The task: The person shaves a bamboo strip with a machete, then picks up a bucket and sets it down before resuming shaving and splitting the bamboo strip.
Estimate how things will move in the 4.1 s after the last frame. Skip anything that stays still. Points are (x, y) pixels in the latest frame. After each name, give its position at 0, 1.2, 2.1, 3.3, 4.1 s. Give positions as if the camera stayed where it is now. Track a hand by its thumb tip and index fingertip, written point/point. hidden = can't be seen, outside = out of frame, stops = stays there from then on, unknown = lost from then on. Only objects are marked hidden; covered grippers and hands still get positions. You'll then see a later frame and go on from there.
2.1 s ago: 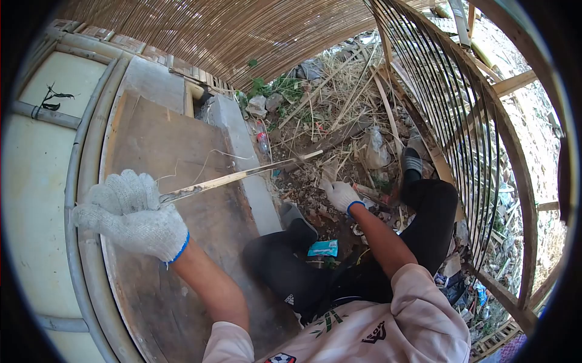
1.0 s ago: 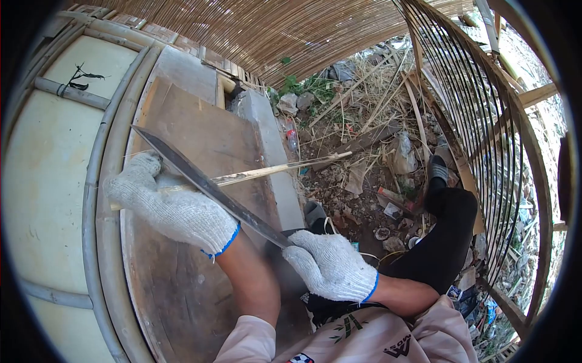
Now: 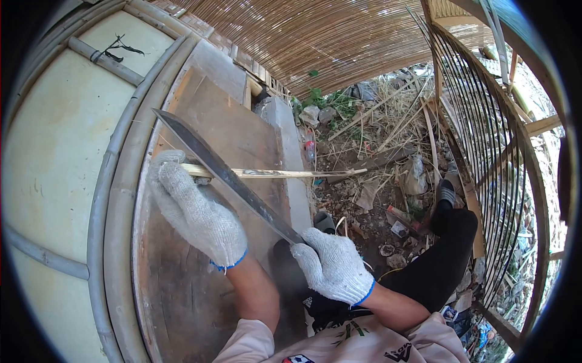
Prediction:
long bamboo strip: (264, 173) (292, 146) (289, 138) (291, 137) (280, 162)
machete: (238, 187) (347, 177) (286, 160) (334, 167) (329, 174)
left hand: (165, 171)/(176, 156) (180, 113)/(190, 102) (172, 114)/(197, 116) (173, 100)/(185, 109) (150, 158)/(188, 159)
right hand: (297, 249)/(299, 247) (364, 215)/(360, 226) (321, 206)/(328, 209) (353, 193)/(355, 203) (348, 205)/(346, 217)

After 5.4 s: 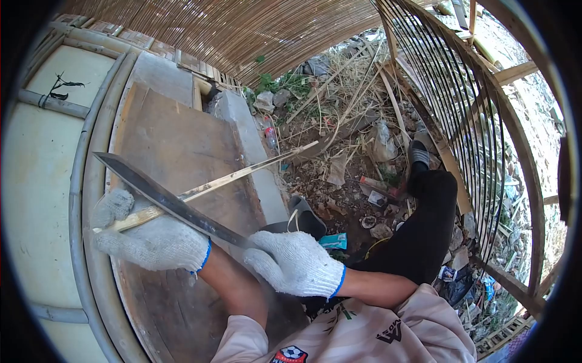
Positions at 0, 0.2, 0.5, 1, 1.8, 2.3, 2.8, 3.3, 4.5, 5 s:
long bamboo strip: (214, 185) (216, 185) (206, 189) (203, 190) (209, 184) (215, 174) (209, 186) (205, 181) (218, 150) hidden
machete: (186, 214) (191, 204) (187, 209) (177, 220) (214, 192) (239, 177) (225, 183) (313, 180) (265, 150) (265, 153)
left hand: (99, 240)/(107, 199) (103, 238)/(114, 199) (106, 239)/(107, 195) (105, 246)/(103, 197) (109, 245)/(91, 204) (110, 214)/(97, 195) (105, 227)/(98, 205) (94, 224)/(96, 197) (214, 153)/(235, 148) unknown
right hand: (248, 255)/(256, 251) (251, 251)/(263, 247) (252, 257)/(262, 252) (260, 268)/(256, 254) (273, 233)/(275, 232) (286, 223)/(288, 225) (275, 219)/(276, 219) (328, 201)/(330, 212) (292, 166)/(297, 171) (290, 165)/(297, 173)

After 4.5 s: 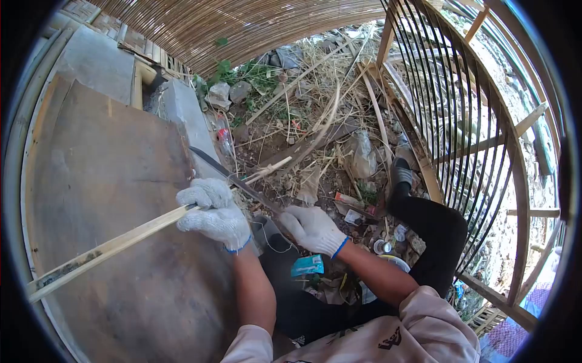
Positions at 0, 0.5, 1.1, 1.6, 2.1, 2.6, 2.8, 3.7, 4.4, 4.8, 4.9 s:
long bamboo strip: (180, 213) hidden hidden (193, 216) (193, 219) (181, 217) (178, 216) (176, 214) (181, 213) (195, 216) (196, 216)
machete: (241, 184) (239, 185) (247, 180) (267, 184) (255, 181) (277, 175) (267, 181) (271, 179) (263, 181) (293, 182) (276, 180)
right hand: (287, 212)/(288, 213) (280, 206)/(284, 212) (282, 201)/(288, 204) (292, 217)/(296, 216) (287, 207)/(290, 213) (296, 202)/(301, 206) (296, 212)/(298, 219) (294, 207)/(297, 211) (292, 205)/(295, 211) (313, 200)/(315, 207) (304, 200)/(305, 207)

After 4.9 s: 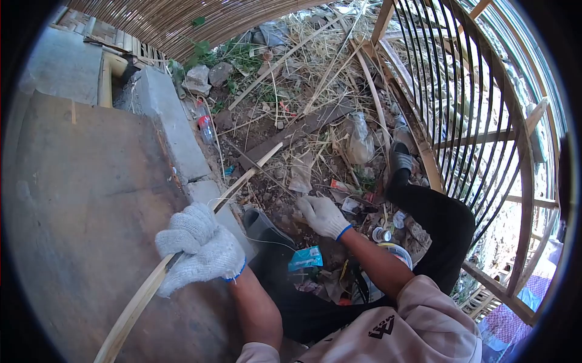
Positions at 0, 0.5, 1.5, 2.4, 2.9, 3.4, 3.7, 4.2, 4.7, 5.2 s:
long bamboo strip: (180, 251) (174, 250) (166, 244) (169, 250) (160, 243) (169, 229) (174, 224) (185, 209) (191, 199) (178, 202)
machete: (268, 176) (283, 166) (281, 162) (279, 163) (226, 185) (254, 167) (268, 160) (267, 158) (284, 157) (293, 153)
left hand: (158, 298)/(191, 246) (152, 292)/(185, 241) (140, 291)/(172, 245) (145, 288)/(177, 247) (140, 256)/(172, 232) (139, 241)/(170, 226) (138, 240)/(170, 225) (138, 231)/(171, 223) (127, 233)/(164, 225) (120, 233)/(154, 224)
right hand: (302, 199)/(303, 204) (301, 184)/(304, 191) (303, 177)/(310, 182) (310, 205)/(315, 207) (272, 219)/(280, 225) (281, 200)/(287, 210) (289, 187)/(294, 199) (293, 185)/(297, 194) (303, 174)/(307, 186) (310, 167)/(317, 179)

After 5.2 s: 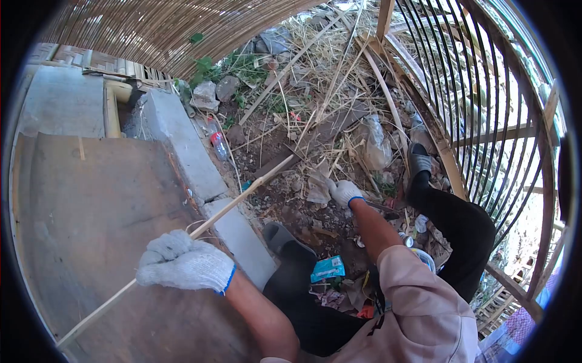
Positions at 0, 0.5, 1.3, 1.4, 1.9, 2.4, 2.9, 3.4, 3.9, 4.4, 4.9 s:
long bamboo strip: (186, 240) (172, 258) (173, 255) (173, 256) (177, 249) (185, 242) (185, 238) (186, 234) (192, 239) stops
machete: (307, 165) (310, 167) (225, 218) (229, 214) (261, 186) (299, 177) (283, 177) (308, 167) (265, 187) (281, 175) (307, 165)
left hand: (135, 274)/(166, 263) (139, 294)/(158, 263) (142, 286)/(168, 265) stops
right hand: (326, 179)/(334, 190) (328, 183)/(341, 192) (269, 246)/(279, 243) (276, 239)/(284, 236) (294, 213)/(306, 219) (319, 199)/(324, 207) (311, 197)/(314, 199) (329, 186)/(338, 195) (298, 213)/(305, 219) (305, 200)/(311, 207) (323, 182)/(330, 193)

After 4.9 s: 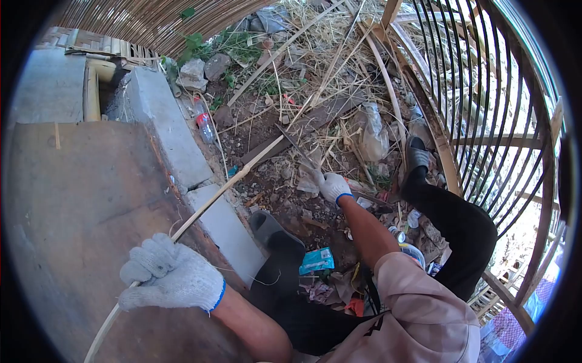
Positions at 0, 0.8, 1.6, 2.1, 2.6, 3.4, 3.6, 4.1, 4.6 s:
long bamboo strip: (171, 242) (183, 230) (166, 236) (167, 242) (176, 236) (164, 237) (161, 237) (184, 232) (191, 230)
machete: (300, 152) (240, 195) (244, 181) (258, 174) (262, 173) (291, 150) (301, 146) (276, 175) (302, 154)
left hand: (121, 308)/(155, 281) (138, 288)/(162, 260) (139, 264)/(153, 244) (144, 260)/(159, 238) (152, 264)/(165, 238) (143, 258)/(157, 236) (134, 256)/(153, 241) (131, 280)/(170, 264) (136, 285)/(178, 267)
right hand: (316, 171)/(323, 183) (289, 223)/(296, 226) (285, 219)/(293, 221) (293, 211)/(299, 217) (298, 211)/(306, 221) (316, 170)/(321, 178) (322, 163)/(331, 172) (309, 200)/(312, 205) (325, 176)/(330, 186)

